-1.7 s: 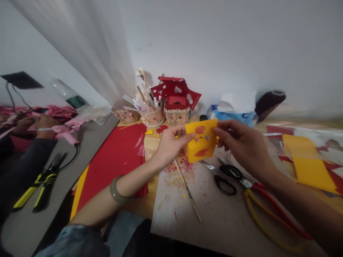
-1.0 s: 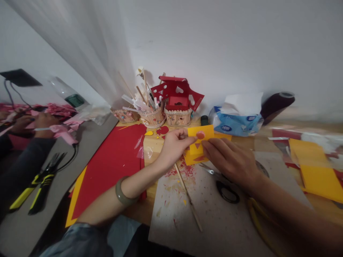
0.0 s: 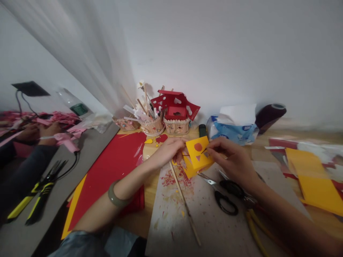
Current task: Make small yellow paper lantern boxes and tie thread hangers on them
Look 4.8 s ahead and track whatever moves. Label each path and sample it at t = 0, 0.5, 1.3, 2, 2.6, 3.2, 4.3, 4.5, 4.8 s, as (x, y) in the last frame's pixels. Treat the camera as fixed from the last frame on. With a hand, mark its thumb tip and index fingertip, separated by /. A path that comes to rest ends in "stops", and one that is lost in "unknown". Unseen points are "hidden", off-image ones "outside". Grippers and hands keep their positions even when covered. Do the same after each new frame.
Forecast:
piece of dark red thread: (204, 151) (201, 154) (203, 153) (207, 151) (209, 151) (202, 152) (201, 158) stops
left hand: (185, 147)/(189, 152) (191, 155)/(191, 154) (178, 148)/(178, 150) (174, 137)/(178, 148) (175, 157)/(178, 157) (176, 169)/(174, 169) (174, 165)/(171, 164) stops
right hand: (207, 149)/(207, 151) (210, 150)/(211, 152) (221, 142)/(220, 145) (224, 138)/(224, 141) (226, 140)/(227, 141) (229, 139)/(227, 143) (236, 145)/(227, 151) (232, 164)/(223, 162) (215, 174)/(208, 170)

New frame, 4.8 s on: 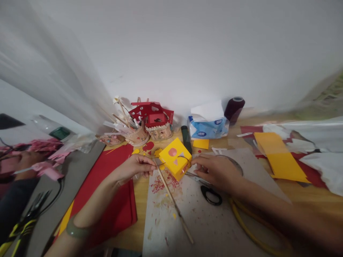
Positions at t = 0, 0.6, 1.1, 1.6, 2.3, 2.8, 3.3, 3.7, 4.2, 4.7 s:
piece of dark red thread: (182, 157) (183, 158) (187, 160) (182, 156) (184, 160) (184, 158) (182, 161) (185, 163) (182, 164) (175, 157)
left hand: (158, 170)/(156, 169) (156, 168)/(153, 167) (151, 166)/(149, 166) (149, 170)/(147, 168) (143, 162)/(150, 150) (166, 161)/(167, 161) (164, 163)/(169, 154) (166, 168)/(163, 170) (155, 167)/(156, 166) (146, 165)/(148, 166)
right hand: (198, 169)/(191, 167) (196, 168)/(196, 173) (204, 161)/(205, 167) (199, 153)/(206, 164) (189, 171)/(193, 165) (190, 168)/(191, 172) (192, 165)/(196, 173) (193, 166)/(199, 173) (195, 164)/(202, 174) (201, 153)/(205, 159)

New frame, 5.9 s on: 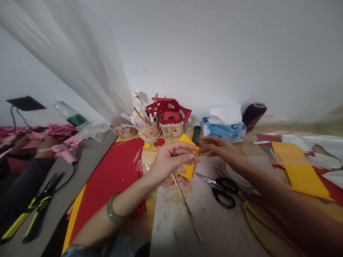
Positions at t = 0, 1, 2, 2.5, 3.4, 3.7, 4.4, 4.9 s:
piece of dark red thread: (197, 151) (195, 156) (193, 163) (195, 165) (192, 166) (193, 166) (194, 164) (192, 163)
left hand: (195, 155)/(195, 151) (193, 159)/(185, 148) (192, 163)/(185, 158) (190, 164)/(191, 167) (189, 168)/(190, 170) (190, 166)/(191, 169) (191, 166)/(193, 167) (190, 162)/(190, 164)
right hand: (204, 144)/(201, 140) (222, 147)/(217, 148) (199, 164)/(198, 168) (198, 165)/(198, 172) (194, 171)/(191, 178) (196, 170)/(193, 177) (198, 163)/(196, 166) (195, 164)/(195, 168)

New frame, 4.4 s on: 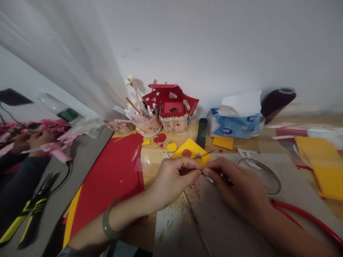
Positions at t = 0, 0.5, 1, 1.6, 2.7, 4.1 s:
left hand: (200, 171)/(202, 172) (199, 167)/(198, 169) (200, 169)/(197, 170) (202, 169)/(202, 167) (200, 168)/(203, 165) (198, 165)/(192, 155)

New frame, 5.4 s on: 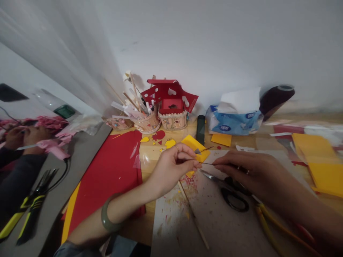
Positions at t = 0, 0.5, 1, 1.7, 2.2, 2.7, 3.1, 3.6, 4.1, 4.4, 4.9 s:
yellow paper lantern box with cut-outs: (194, 151) (189, 150) (190, 147) (194, 146) (192, 145) (193, 146) (193, 145) (194, 145) (192, 144) (193, 145) (195, 146)
piece of dark red thread: (205, 163) (207, 170) (211, 166) (213, 163) (212, 164) (215, 166) (215, 164) (214, 163) (209, 162) stops
left hand: (199, 161)/(194, 156) (214, 177)/(214, 162) (212, 169)/(218, 171) (207, 165)/(213, 168) (209, 166)/(213, 169) (211, 168)/(215, 170) (211, 165)/(212, 167) (212, 165)/(212, 167) (204, 163)/(212, 160) (212, 161)/(209, 159) (204, 160)/(202, 156)
right hand: (218, 163)/(213, 169) (216, 167)/(212, 173) (214, 165)/(215, 175) (222, 165)/(213, 156) (218, 164)/(215, 167) (218, 163)/(222, 173) (231, 161)/(223, 152) (219, 161)/(217, 166) (215, 163)/(211, 168) (210, 165)/(206, 168) (209, 162)/(210, 167)

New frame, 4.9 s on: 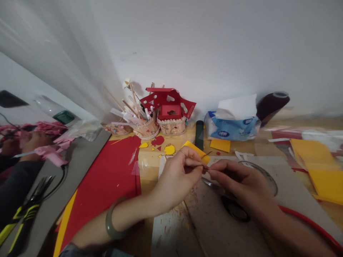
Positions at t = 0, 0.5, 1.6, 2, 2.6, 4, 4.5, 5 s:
piece of dark red thread: (206, 169) (209, 166) (209, 169) (209, 169) (209, 170) (209, 165) stops
left hand: (203, 168)/(201, 163) (214, 171)/(215, 172) (206, 164)/(205, 166) (208, 170)/(208, 170) (209, 174)/(209, 174) (211, 169)/(210, 170) (208, 168)/(210, 166) (207, 168)/(213, 165)
right hand: (208, 170)/(208, 175) (211, 174)/(207, 178) (213, 168)/(211, 177) (215, 168)/(209, 169) (215, 169)/(209, 169) (213, 167)/(208, 171) (213, 168)/(207, 170) (214, 164)/(209, 167)

